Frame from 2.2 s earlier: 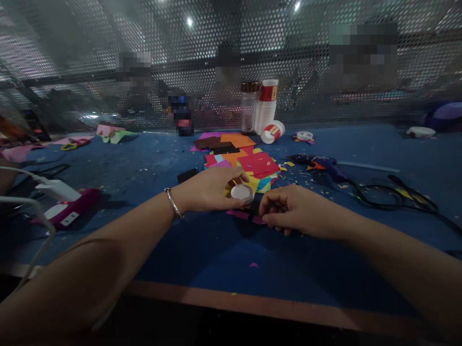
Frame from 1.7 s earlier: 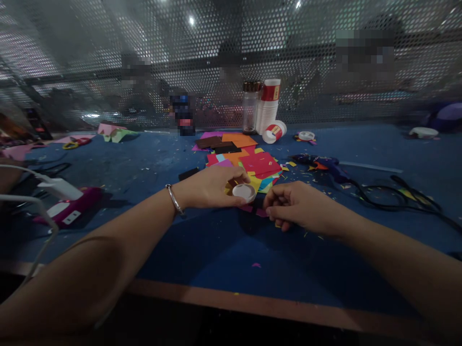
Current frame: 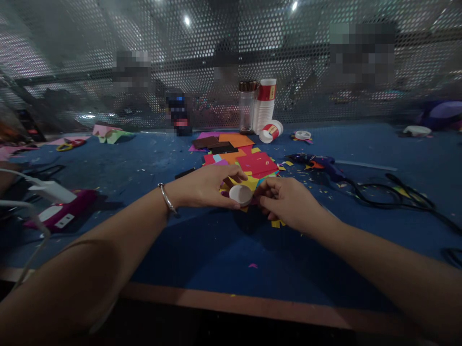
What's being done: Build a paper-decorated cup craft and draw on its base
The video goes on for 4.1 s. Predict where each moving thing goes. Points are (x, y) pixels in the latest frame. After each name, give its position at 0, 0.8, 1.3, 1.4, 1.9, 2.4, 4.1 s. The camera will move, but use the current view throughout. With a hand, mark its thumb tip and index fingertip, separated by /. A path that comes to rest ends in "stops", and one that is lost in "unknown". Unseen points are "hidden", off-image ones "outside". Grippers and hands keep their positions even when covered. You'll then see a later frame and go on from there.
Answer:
paper cup craft on yellow paper base: (239, 195) (239, 193) (239, 191) (241, 192) (240, 193) (240, 205) (236, 208)
dark blue hot glue gun: (316, 162) (316, 162) (316, 162) (316, 162) (316, 162) (316, 162) (334, 135)
left hand: (240, 206)/(245, 184) (233, 186)/(223, 185) (228, 180)/(224, 178) (227, 181)/(225, 175) (224, 185)/(226, 181) (226, 197)/(225, 185) (215, 199)/(218, 191)
right hand: (259, 203)/(254, 202) (266, 189)/(265, 191) (268, 188)/(267, 191) (268, 188)/(266, 191) (265, 193)/(263, 196) (263, 197)/(259, 196) (340, 141)/(340, 145)

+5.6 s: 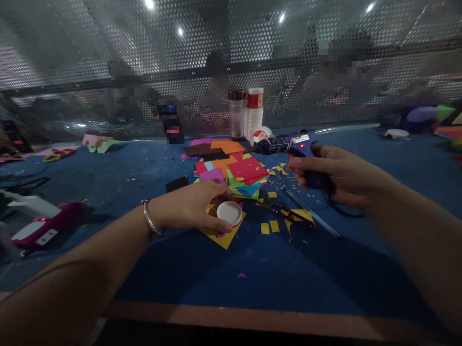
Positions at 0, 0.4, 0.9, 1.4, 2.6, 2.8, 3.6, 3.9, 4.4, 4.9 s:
dark blue hot glue gun: (295, 149) (291, 154) (284, 161) (283, 197) (283, 230) (284, 230) (287, 227) (292, 222) (296, 209) (291, 211)
left hand: (233, 230)/(230, 209) (232, 232)/(231, 213) (228, 236)/(235, 214) (224, 229)/(238, 209) (227, 231)/(240, 213) (226, 230)/(239, 214) (227, 230)/(240, 213) (227, 229)/(239, 214) (224, 233)/(238, 205) (234, 229)/(229, 211)
right hand: (286, 163)/(296, 161) (280, 171)/(289, 172) (278, 182)/(285, 180) (278, 218)/(279, 209) (281, 237)/(282, 245) (282, 236)/(282, 244) (287, 233)/(287, 245) (291, 227)/(291, 237) (293, 222)/(312, 245) (290, 224)/(315, 244)

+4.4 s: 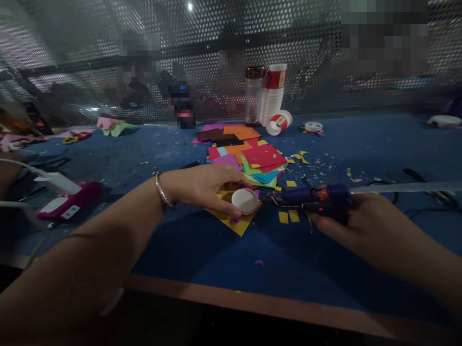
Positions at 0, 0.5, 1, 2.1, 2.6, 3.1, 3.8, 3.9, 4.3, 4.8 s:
dark blue hot glue gun: (320, 199) (313, 201) (310, 199) (317, 186) (332, 177) (340, 174) (342, 169) stops
left hand: (241, 219)/(255, 192) (251, 216)/(245, 197) (249, 217)/(246, 198) (255, 198)/(253, 190) (252, 193)/(259, 202) (233, 170)/(239, 166) (228, 202)/(221, 187) (224, 204)/(214, 187) (224, 204)/(217, 193) (223, 184)/(234, 182)
right hand: (316, 213)/(337, 238) (310, 215)/(340, 237) (309, 213)/(340, 239) (316, 200)/(339, 229) (320, 191)/(341, 221) (321, 188)/(343, 222) (318, 183)/(341, 216) (318, 183)/(341, 217) (320, 182)/(341, 214) (318, 186)/(339, 214)

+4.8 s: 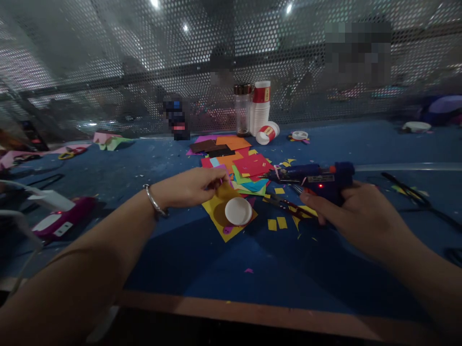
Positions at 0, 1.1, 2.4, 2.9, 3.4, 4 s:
paper cup craft on yellow paper base: (235, 210) (246, 216) (256, 203) (239, 184) (241, 186) (237, 189)
dark blue hot glue gun: (318, 177) (320, 175) (319, 175) (322, 174) (328, 172) (332, 159)
left hand: (214, 194)/(224, 192) (233, 198)/(228, 195) (248, 191)/(247, 194) (233, 174)/(245, 182) (241, 172)/(247, 183) (242, 193)/(237, 179)
right hand: (300, 193)/(320, 219) (301, 189)/(322, 219) (301, 189)/(321, 219) (302, 190)/(322, 216) (302, 184)/(323, 224) (307, 174)/(321, 204)

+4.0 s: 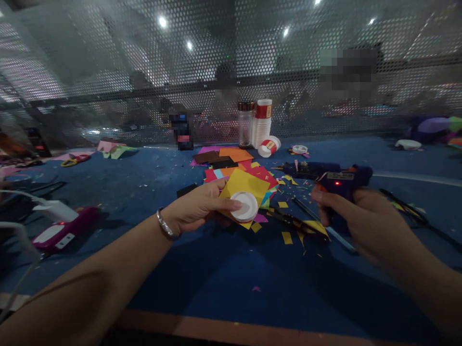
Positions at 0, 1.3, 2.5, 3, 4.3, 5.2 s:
paper cup craft on yellow paper base: (243, 203) (264, 216) (242, 192) (235, 190) (230, 191) (230, 192)
dark blue hot glue gun: (334, 177) (308, 171) (321, 169) (309, 183) (295, 198) (294, 199)
left hand: (248, 207)/(242, 192) (268, 230)/(266, 201) (235, 188)/(237, 187) (229, 185)/(232, 185) (228, 184)/(232, 185) (230, 185)/(234, 188)
right hand: (310, 190)/(325, 219) (278, 196)/(295, 207) (295, 184)/(304, 214) (287, 198)/(302, 224) (286, 211)/(305, 242) (287, 212)/(310, 235)

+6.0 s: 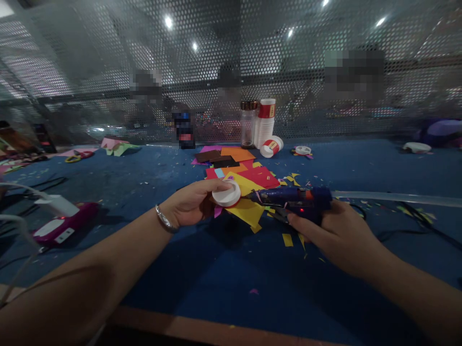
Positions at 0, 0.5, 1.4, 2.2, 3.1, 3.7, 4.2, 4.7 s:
paper cup craft on yellow paper base: (231, 195) (231, 198) (237, 210) (242, 213) (232, 196) (224, 185) (229, 195) (223, 214)
dark blue hot glue gun: (297, 200) (299, 200) (306, 192) (322, 180) (322, 172) (321, 172) (329, 169) (340, 161)
left hand: (234, 187)/(236, 188) (233, 187)/(235, 189) (247, 199)/(241, 204) (253, 210)/(246, 213) (240, 191)/(237, 191) (229, 180)/(231, 177) (237, 191)/(235, 189) (240, 166)/(238, 165)
right hand: (290, 213)/(301, 235) (292, 213)/(301, 233) (292, 208)/(309, 234) (296, 196)/(313, 231) (310, 183)/(316, 187) (314, 183)/(317, 186) (321, 178)/(325, 186) (330, 169)/(331, 176)

